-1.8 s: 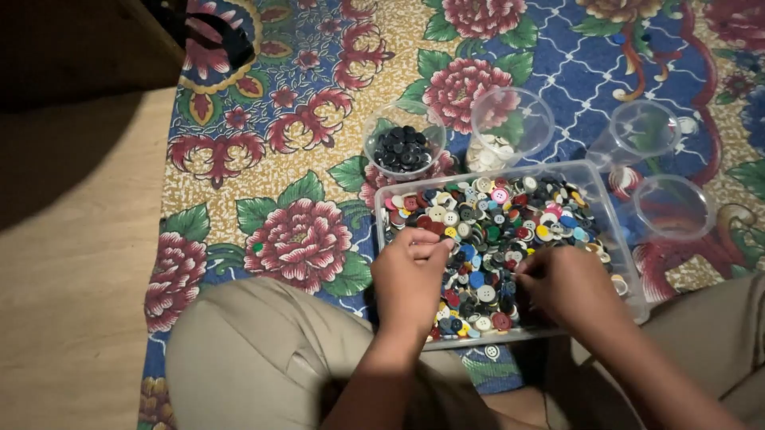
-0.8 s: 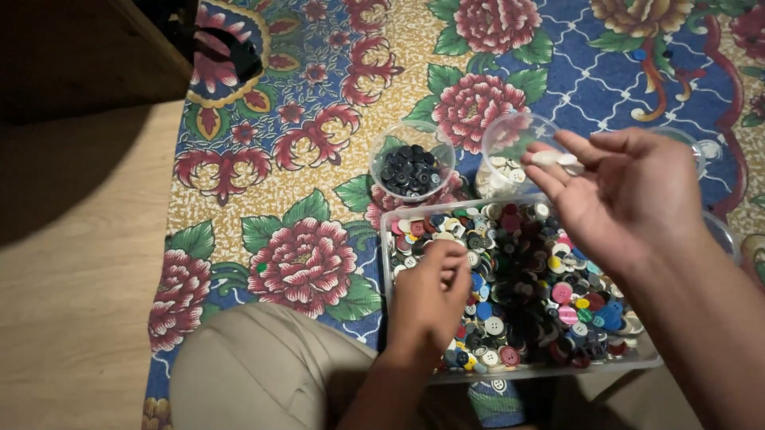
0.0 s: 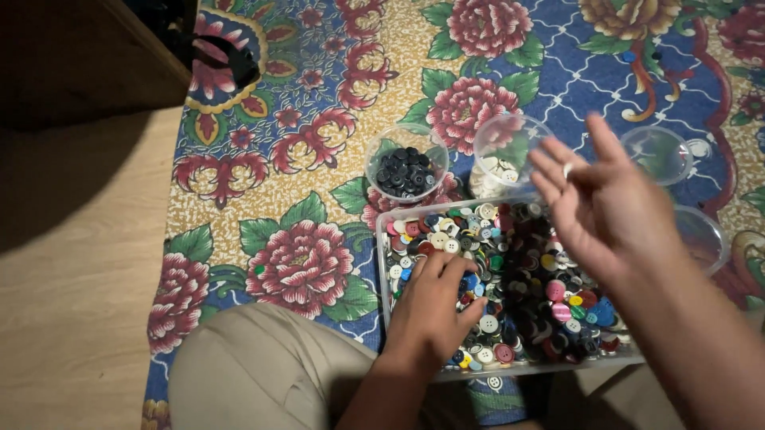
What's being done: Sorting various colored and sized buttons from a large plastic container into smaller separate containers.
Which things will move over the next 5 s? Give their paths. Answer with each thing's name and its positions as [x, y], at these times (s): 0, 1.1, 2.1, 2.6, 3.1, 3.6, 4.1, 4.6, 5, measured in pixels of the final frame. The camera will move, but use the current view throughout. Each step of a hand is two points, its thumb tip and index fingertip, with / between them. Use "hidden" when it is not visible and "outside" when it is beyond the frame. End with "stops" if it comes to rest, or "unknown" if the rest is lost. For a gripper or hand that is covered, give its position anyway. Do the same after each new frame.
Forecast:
left hand: [478, 304]/[472, 269] [459, 305]/[472, 281] [468, 287]/[484, 268] [436, 269]/[435, 243] [445, 276]/[437, 253] [449, 296]/[442, 270] [479, 339]/[497, 317] [488, 325]/[489, 309] [460, 302]/[464, 291]
right hand: [573, 172]/[594, 120] [494, 300]/[503, 251] [510, 313]/[508, 258] [504, 311]/[486, 274] [435, 353]/[440, 311] [514, 303]/[510, 283] [555, 321]/[550, 302] [543, 339]/[539, 327] [506, 358]/[500, 347]

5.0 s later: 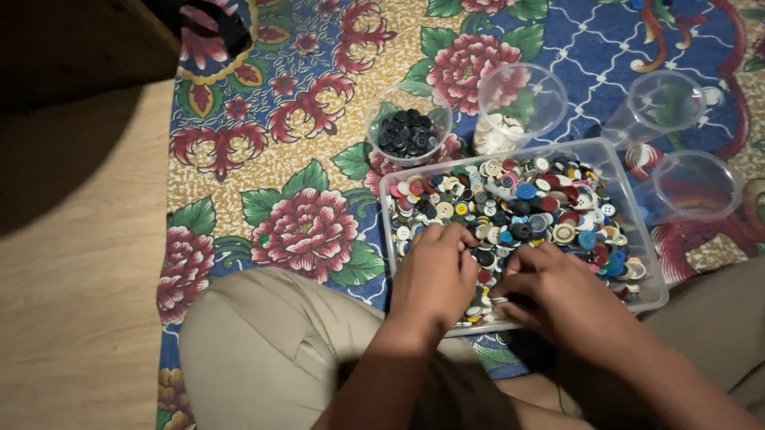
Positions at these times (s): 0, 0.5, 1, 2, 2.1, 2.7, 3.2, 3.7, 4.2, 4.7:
white button: hidden hidden [590, 228] [559, 230] [550, 227] hidden hidden hidden hidden hidden
left hand: [464, 258]/[467, 247] [505, 298]/[502, 276] [490, 256]/[481, 241] [483, 278]/[484, 271] [493, 273]/[488, 268] [488, 250]/[480, 242] [464, 216]/[460, 212] [460, 185]/[450, 181] [488, 295]/[493, 265] [498, 306]/[484, 273]
right hand: [510, 311]/[504, 301] [555, 252]/[558, 250] [585, 228]/[576, 223] [555, 242]/[554, 230] [548, 235]/[540, 223] [561, 99]/[543, 108] [567, 213]/[544, 202] [553, 242]/[541, 208] [520, 288]/[513, 242] [510, 295]/[505, 255]

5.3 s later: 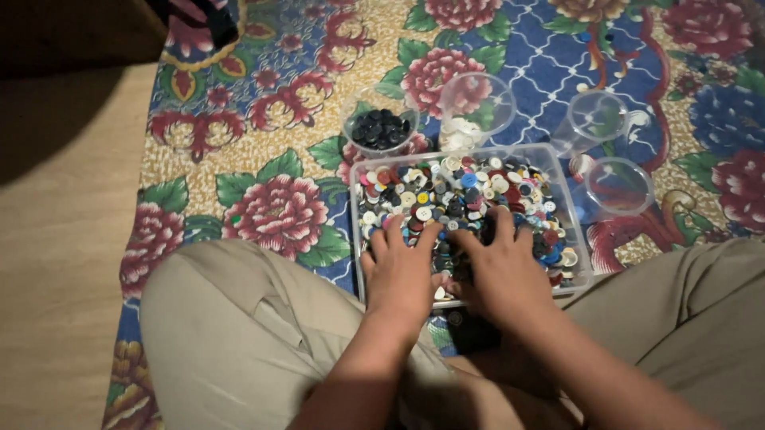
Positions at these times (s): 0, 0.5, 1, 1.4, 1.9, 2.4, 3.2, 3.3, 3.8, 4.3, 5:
few white buttons: hidden hidden hidden hidden hidden hidden [535, 215] [514, 218] [449, 242] [530, 215] [515, 218]
left hand: [443, 277]/[437, 228] [424, 263]/[428, 242] [413, 243]/[428, 231] [411, 238]/[419, 233] [394, 223]/[398, 212] [384, 216]/[384, 208] [393, 222]/[393, 204] [393, 224]/[395, 204] [404, 226]/[408, 211] [421, 266]/[430, 257] [463, 234]/[468, 232]
right hand: [455, 288]/[456, 239] [475, 265]/[470, 237] [496, 208]/[480, 185] [460, 279]/[442, 275] [452, 280]/[449, 271] [433, 293]/[434, 284] [532, 221]/[538, 204] [512, 223]/[515, 211] [452, 249]/[447, 233] [524, 218]/[529, 214] [511, 220]/[514, 212]

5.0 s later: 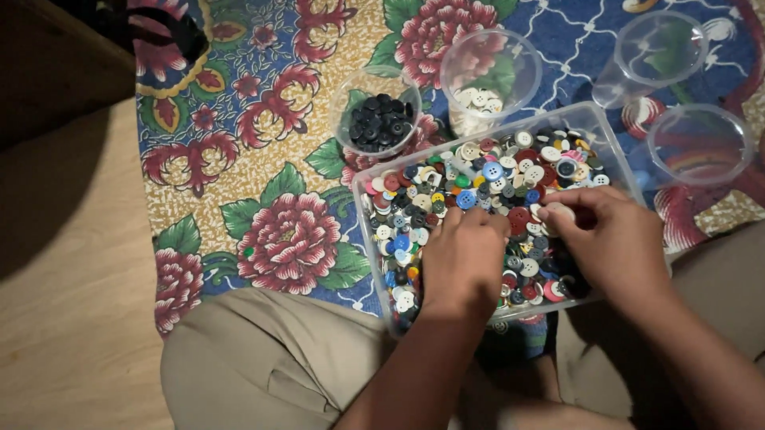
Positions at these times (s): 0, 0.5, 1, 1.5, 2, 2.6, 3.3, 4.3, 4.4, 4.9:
few white buttons: [557, 211] [556, 214] [554, 215] [555, 216] [554, 220] [567, 211] [518, 182] hidden hidden hidden
left hand: [492, 245]/[499, 238] [489, 239]/[494, 232] [508, 219]/[512, 210] [524, 224]/[533, 216] [515, 216]/[516, 210] [506, 232]/[508, 217] [386, 144]/[384, 137] [466, 238]/[449, 210] [470, 259]/[463, 217] [427, 250]/[440, 212]
right hand: [552, 216]/[554, 203] [549, 219]/[552, 206] [548, 219]/[550, 205] [548, 217]/[550, 203] [548, 222]/[545, 210] [555, 219]/[562, 209] [529, 179]/[514, 174] [544, 131]/[533, 125] [535, 190]/[545, 160] [449, 291]/[434, 250]

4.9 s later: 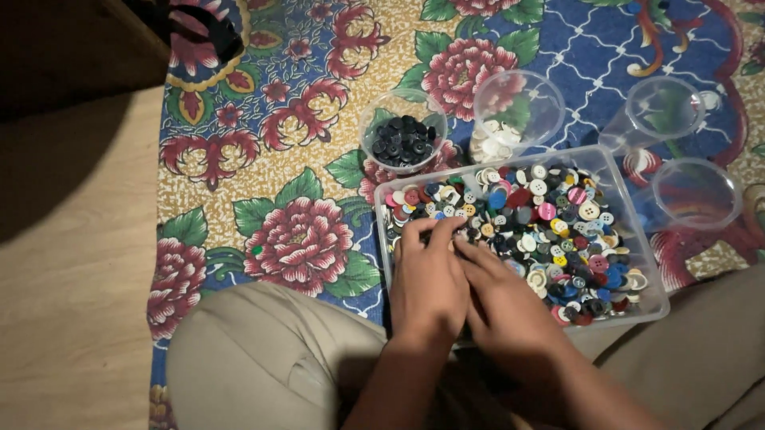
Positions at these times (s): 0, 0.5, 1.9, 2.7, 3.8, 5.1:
left hand: [449, 257]/[465, 222] [474, 281]/[470, 261] [493, 263]/[492, 244] [499, 261]/[506, 258] [502, 262]/[509, 250] [463, 243]/[461, 232]
right hand: [463, 300]/[450, 259] [574, 250]/[574, 238] [525, 277]/[528, 260] [531, 270]/[528, 252] [514, 269]/[495, 274] [575, 246]/[578, 231]

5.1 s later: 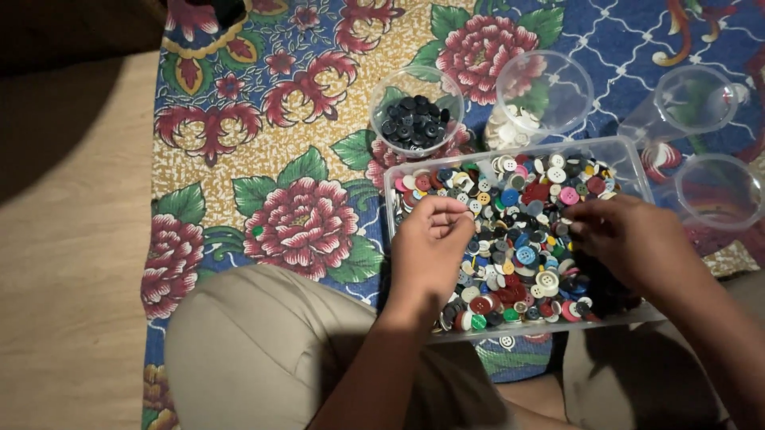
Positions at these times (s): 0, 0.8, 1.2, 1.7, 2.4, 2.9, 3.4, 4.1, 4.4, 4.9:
left hand: [475, 230]/[473, 219] [460, 219]/[459, 208] [471, 225]/[471, 213] [472, 227]/[470, 216] [460, 219]/[460, 208] [419, 155]/[412, 137] [481, 255]/[483, 245] [496, 269]/[491, 231] [471, 253]/[476, 221] [488, 260]/[493, 219]
right hand: [587, 236]/[591, 221] [581, 213]/[587, 204] [556, 209]/[563, 207] [553, 176]/[547, 153] [567, 195]/[560, 177] [600, 114]/[590, 94] [511, 256]/[522, 211] [556, 244]/[551, 203] [516, 272]/[504, 224] [595, 221]/[599, 196]

